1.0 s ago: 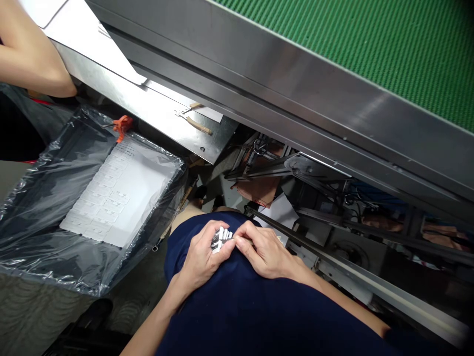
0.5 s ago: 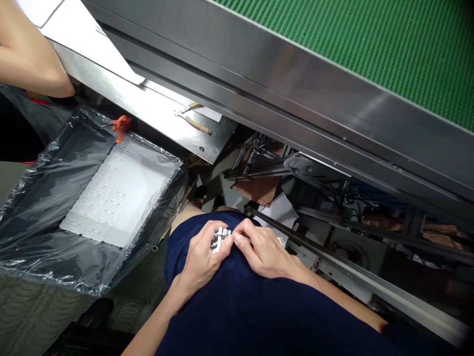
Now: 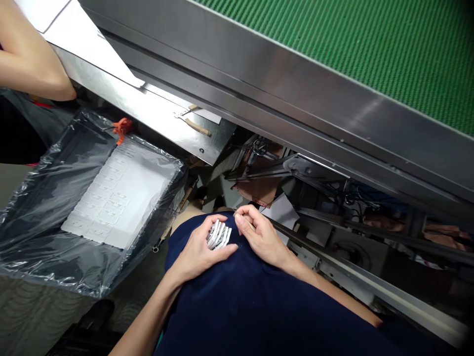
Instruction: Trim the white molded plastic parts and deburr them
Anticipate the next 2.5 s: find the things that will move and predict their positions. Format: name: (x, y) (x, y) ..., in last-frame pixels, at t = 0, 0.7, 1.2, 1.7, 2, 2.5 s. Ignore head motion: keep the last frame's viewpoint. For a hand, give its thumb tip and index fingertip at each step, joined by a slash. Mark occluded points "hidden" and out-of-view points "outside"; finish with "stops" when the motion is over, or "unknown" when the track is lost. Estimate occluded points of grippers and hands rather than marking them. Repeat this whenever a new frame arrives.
stack of white molded plastic parts: (219, 235) (186, 211) (176, 215) (176, 214) (175, 206) (183, 202)
wooden-handled deburring knife: hidden (241, 185) (221, 147) (211, 139) stops
left hand: (231, 241)/(224, 219) (169, 186)/(192, 188) (155, 191)/(181, 191) (156, 191)/(178, 190) (162, 187)/(178, 187) (166, 182)/(183, 183)
right hand: (238, 218)/(237, 218) (234, 188)/(232, 182) (220, 137)/(224, 125) (208, 140)/(213, 131) (178, 207)/(186, 177) (186, 202)/(182, 184)

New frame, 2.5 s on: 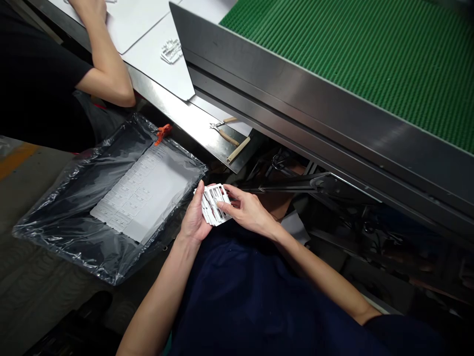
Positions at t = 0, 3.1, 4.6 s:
stack of white molded plastic parts: (216, 204) (148, 33) (148, 33)
left hand: (203, 183)/(217, 186) (150, 207)/(145, 209) unknown
right hand: (221, 204)/(217, 187) (192, 147)/(190, 133) (201, 147)/(190, 131)

